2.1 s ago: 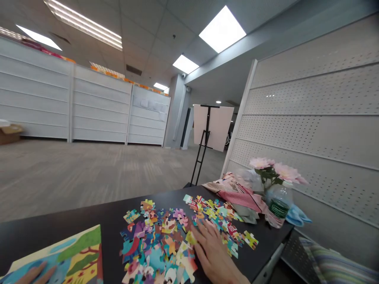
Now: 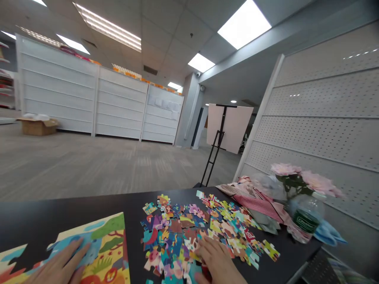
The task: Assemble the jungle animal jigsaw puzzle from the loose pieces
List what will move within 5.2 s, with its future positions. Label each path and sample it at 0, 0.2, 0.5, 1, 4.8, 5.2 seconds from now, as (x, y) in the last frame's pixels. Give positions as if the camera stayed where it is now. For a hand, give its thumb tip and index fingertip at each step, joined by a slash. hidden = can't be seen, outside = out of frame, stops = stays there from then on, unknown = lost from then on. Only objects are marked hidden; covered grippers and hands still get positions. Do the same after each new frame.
brown puzzle piece with yellow stripe: hidden hidden (187, 220) (187, 212) hidden hidden
right hand: (197, 277)/(192, 256) (196, 250)/(192, 233) (193, 228)/(186, 218) (186, 212)/(185, 207) (163, 209)/(161, 195) (158, 205)/(158, 201)

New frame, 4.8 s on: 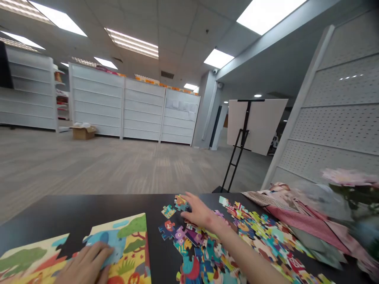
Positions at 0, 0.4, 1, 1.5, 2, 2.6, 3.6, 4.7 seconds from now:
yellow-green and orange puzzle piece: (181, 203) (179, 205) (162, 230) (163, 241) (156, 252) (188, 207) (168, 222) (168, 222)
right hand: (183, 215)/(180, 200) (178, 211)/(178, 206) (159, 233)/(162, 229) (166, 243)/(171, 252) (165, 256)/(161, 268) (192, 216)/(183, 216) (209, 250)/(204, 221) (215, 228)/(213, 226)

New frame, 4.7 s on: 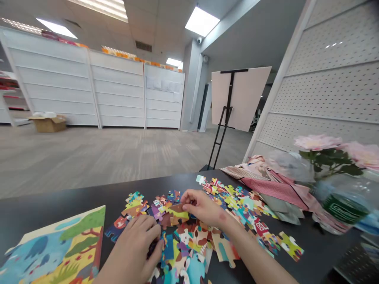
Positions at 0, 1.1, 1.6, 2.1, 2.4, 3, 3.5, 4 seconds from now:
brown puzzle piece with yellow stripe: (177, 212) (163, 213) (145, 214) (143, 218) stops
left hand: (160, 237)/(157, 248) (155, 228)/(154, 209) (142, 217)/(143, 212) (176, 265)/(175, 268) (185, 272)/(195, 248) outside/(190, 245) outside/(188, 247) (195, 270)/(193, 243)
right hand: (185, 208)/(181, 207) (178, 205)/(177, 205) (185, 202)/(185, 203) (195, 194)/(187, 196) (196, 195)/(186, 197) (213, 183)/(207, 182) (215, 180)/(209, 182) (188, 198)/(184, 197)

